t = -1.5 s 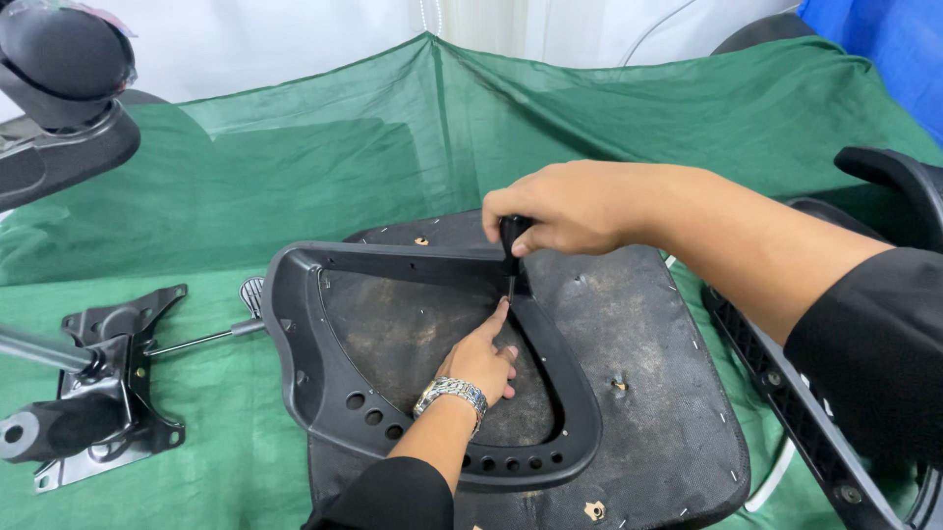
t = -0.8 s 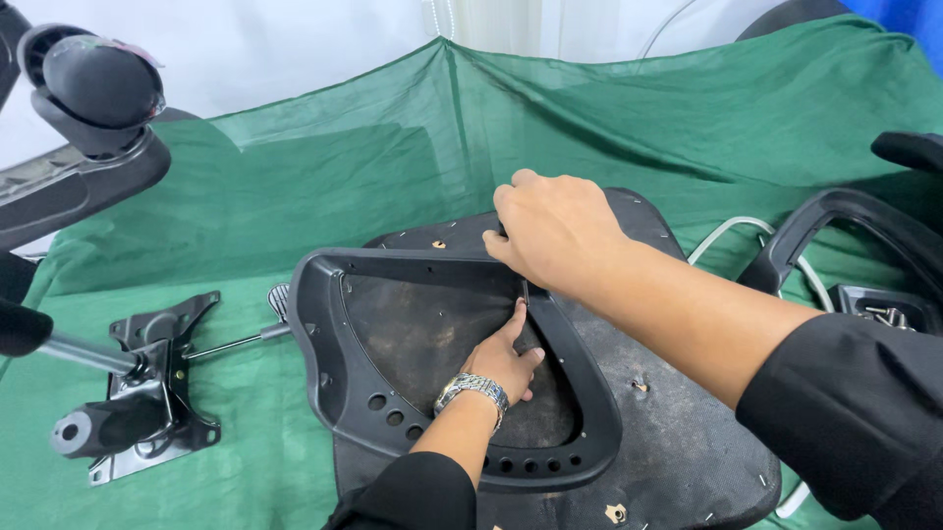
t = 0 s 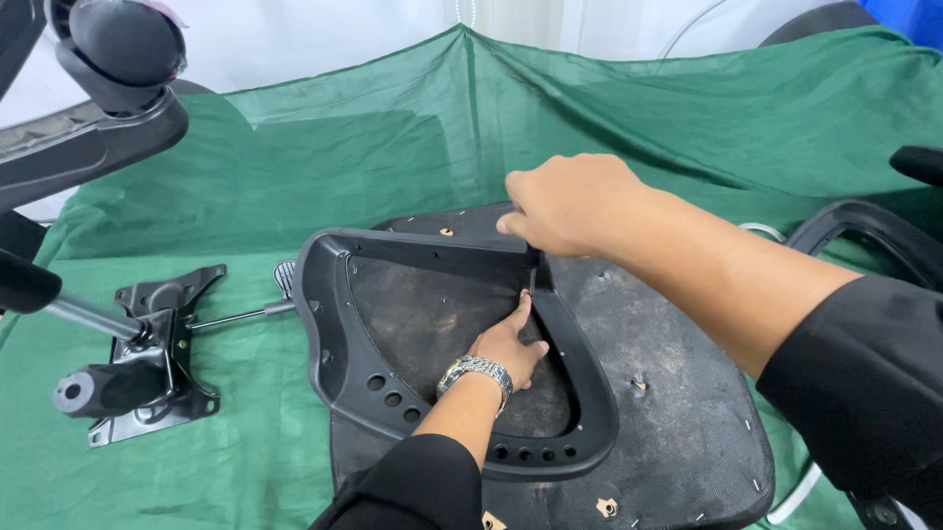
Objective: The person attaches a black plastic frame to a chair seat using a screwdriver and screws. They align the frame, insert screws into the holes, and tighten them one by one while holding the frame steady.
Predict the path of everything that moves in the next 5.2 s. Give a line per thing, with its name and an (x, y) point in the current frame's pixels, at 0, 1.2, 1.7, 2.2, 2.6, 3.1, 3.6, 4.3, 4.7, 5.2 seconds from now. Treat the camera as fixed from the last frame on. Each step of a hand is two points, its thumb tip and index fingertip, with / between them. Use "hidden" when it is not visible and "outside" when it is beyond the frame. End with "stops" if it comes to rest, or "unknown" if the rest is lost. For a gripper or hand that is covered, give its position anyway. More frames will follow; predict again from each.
black plastic armrest frame with round holes: (449, 350) (435, 348) (444, 349) (510, 347) (518, 350) (521, 348) (537, 343) (529, 344) stops
black-handled screwdriver: (532, 256) (616, 299) (634, 307) (624, 306) (538, 332) stops
left hand: (544, 348)/(525, 288) (482, 424)/(437, 421) (506, 439)/(462, 438) (635, 376)/(600, 380) (581, 415)/(543, 408) (591, 408)/(543, 411) (587, 411)/(569, 404) (579, 412)/(562, 400) stops
right hand: (511, 228)/(537, 208) (637, 335)/(639, 299) (648, 354)/(654, 310) (666, 357)/(663, 312) (590, 348)/(564, 320) (845, 332)/(840, 309) (869, 351)/(885, 344) (867, 360)/(877, 366) (865, 361)/(870, 360) (870, 353)/(859, 337)

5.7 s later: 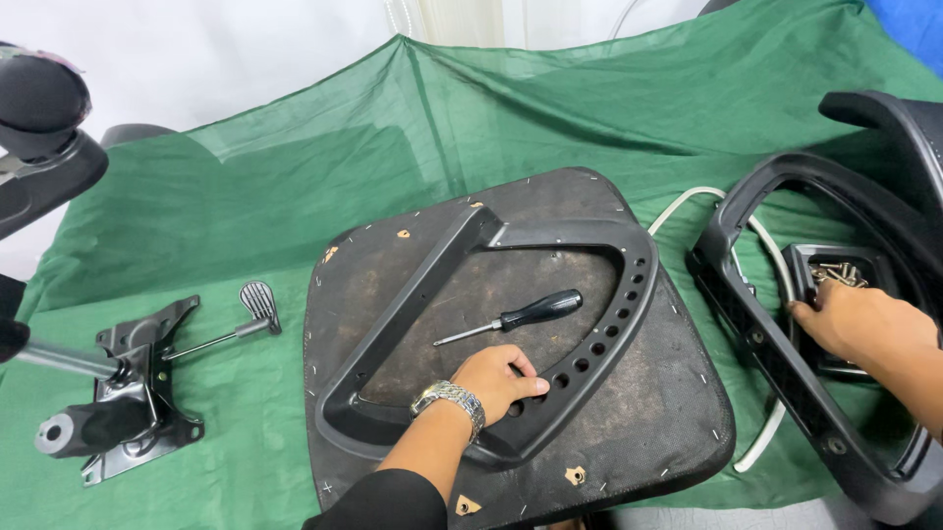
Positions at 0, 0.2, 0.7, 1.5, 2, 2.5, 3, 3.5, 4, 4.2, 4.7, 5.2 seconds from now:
left hand: (545, 389)/(528, 382) (545, 390)/(528, 384) (543, 389)/(525, 384) (547, 391)/(531, 386) (543, 391)/(520, 390) (540, 389)/(517, 388) (543, 394)/(525, 394) (522, 392)/(510, 393) (497, 413)/(484, 406) stops
right hand: (796, 310)/(829, 313) (786, 310)/(821, 313) (781, 312)/(808, 316) (835, 318)/(841, 307) (844, 324)/(841, 320) (871, 321)/(874, 319) (846, 328)/(848, 329) (809, 290)/(817, 285) (574, 352)/(580, 341) (530, 397)/(535, 390) (515, 393)/(527, 384) (514, 387)/(522, 380)

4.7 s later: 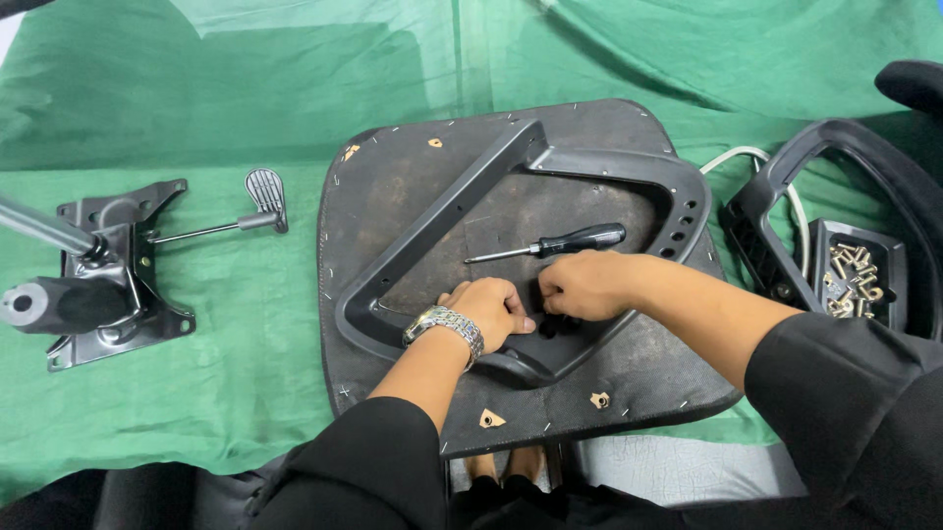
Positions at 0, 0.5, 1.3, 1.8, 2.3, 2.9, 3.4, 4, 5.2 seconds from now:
black-handled screwdriver: (547, 246) (547, 246) (547, 246) (539, 244) (540, 214) (539, 254) (536, 261) stops
left hand: (533, 327)/(516, 322) (534, 326)/(520, 320) (548, 326)/(534, 318) (536, 316)/(528, 314) (533, 314)/(526, 316) (529, 310)/(527, 303) (526, 313)/(521, 307) (516, 297)/(524, 304) (515, 300)/(525, 301)
right hand: (548, 312)/(556, 308) (550, 306)/(552, 303) (549, 315)/(551, 301) (587, 239)/(583, 209) (582, 215)/(576, 188) (530, 251)/(525, 212) (527, 257)/(521, 218) (519, 269)/(514, 228) (533, 267)/(527, 230)

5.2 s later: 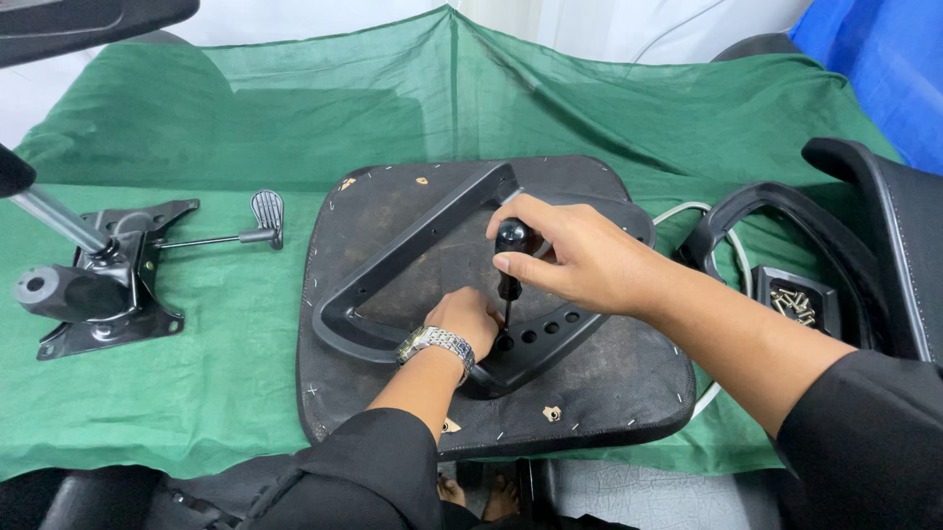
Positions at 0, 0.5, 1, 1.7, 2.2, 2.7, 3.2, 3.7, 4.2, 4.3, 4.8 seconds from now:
black-handled screwdriver: (510, 277) (507, 282) (517, 278) (510, 284) (507, 292) (500, 312) (492, 290) (503, 291) (493, 277) (492, 280) hidden
left hand: (491, 319)/(501, 322) (495, 317)/(500, 321) (493, 319)/(503, 323) (493, 322)/(500, 324) (508, 347)/(505, 336) stops
right hand: (502, 264)/(499, 236) (496, 277)/(491, 247) (511, 270)/(506, 240) (504, 281)/(499, 251) (494, 289)/(495, 257) (475, 279)/(456, 265) (497, 287)/(468, 278) (488, 263)/(489, 247) (478, 287)/(486, 261) (484, 295)/(481, 271) (479, 310)/(482, 279)

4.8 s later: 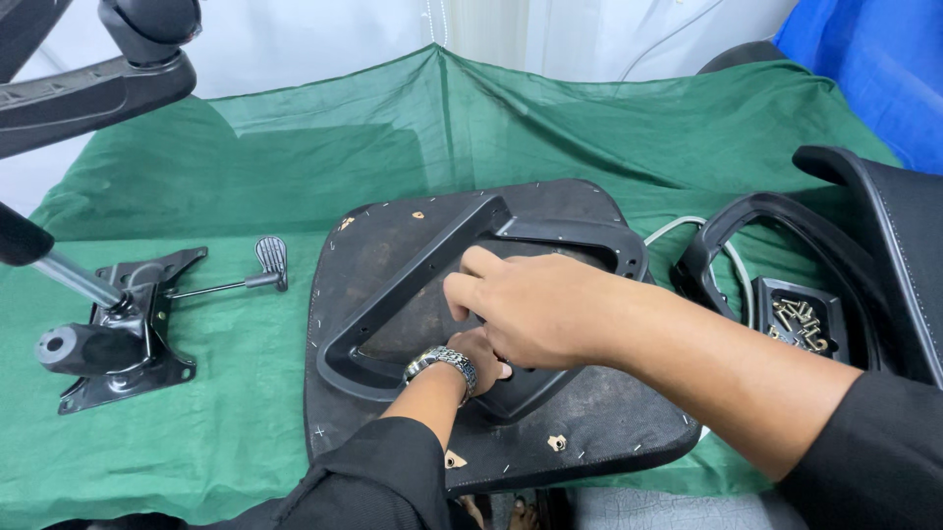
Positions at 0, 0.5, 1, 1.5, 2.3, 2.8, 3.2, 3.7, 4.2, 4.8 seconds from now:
black-handled screwdriver: hidden hidden hidden hidden hidden hidden hidden hidden (471, 322) (493, 320)
right hand: (471, 347)/(473, 316) (466, 328)/(454, 306) (479, 328)/(469, 299) (471, 317)/(463, 287) (462, 334)/(479, 311) (451, 333)/(468, 312) (457, 351)/(466, 322) (456, 355)/(461, 328) (460, 353)/(457, 323) (474, 327)/(477, 313)

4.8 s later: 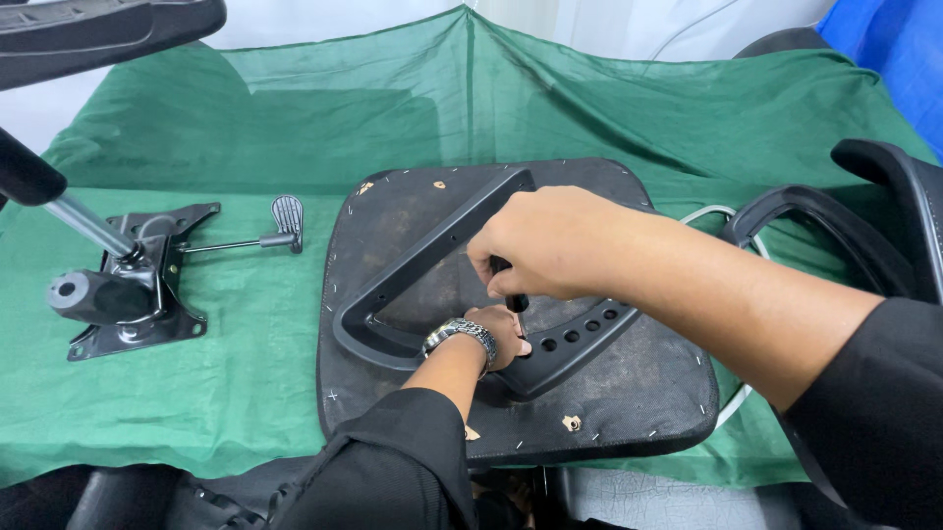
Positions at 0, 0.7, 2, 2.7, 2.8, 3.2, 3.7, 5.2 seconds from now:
black plastic armrest frame with round holes: (504, 283) (503, 284) (495, 293) (531, 278) (540, 275) (561, 270) (564, 271) (537, 276)
black-handled screwdriver: (513, 294) hidden (522, 276) (532, 276) stops
left hand: (527, 351)/(516, 340) (523, 347)/(523, 330) (542, 350)/(530, 342) (580, 323)/(569, 317) (588, 313)/(578, 311) (636, 303)/(621, 281) (655, 329)/(631, 296) (536, 350)/(521, 348)
right hand: (501, 297)/(504, 283) (500, 320)/(487, 289) (578, 290)/(559, 260) (631, 252)/(634, 214) (644, 270)/(645, 233) (822, 316)/(817, 312) (819, 326)/(824, 330) (557, 320)/(563, 319)

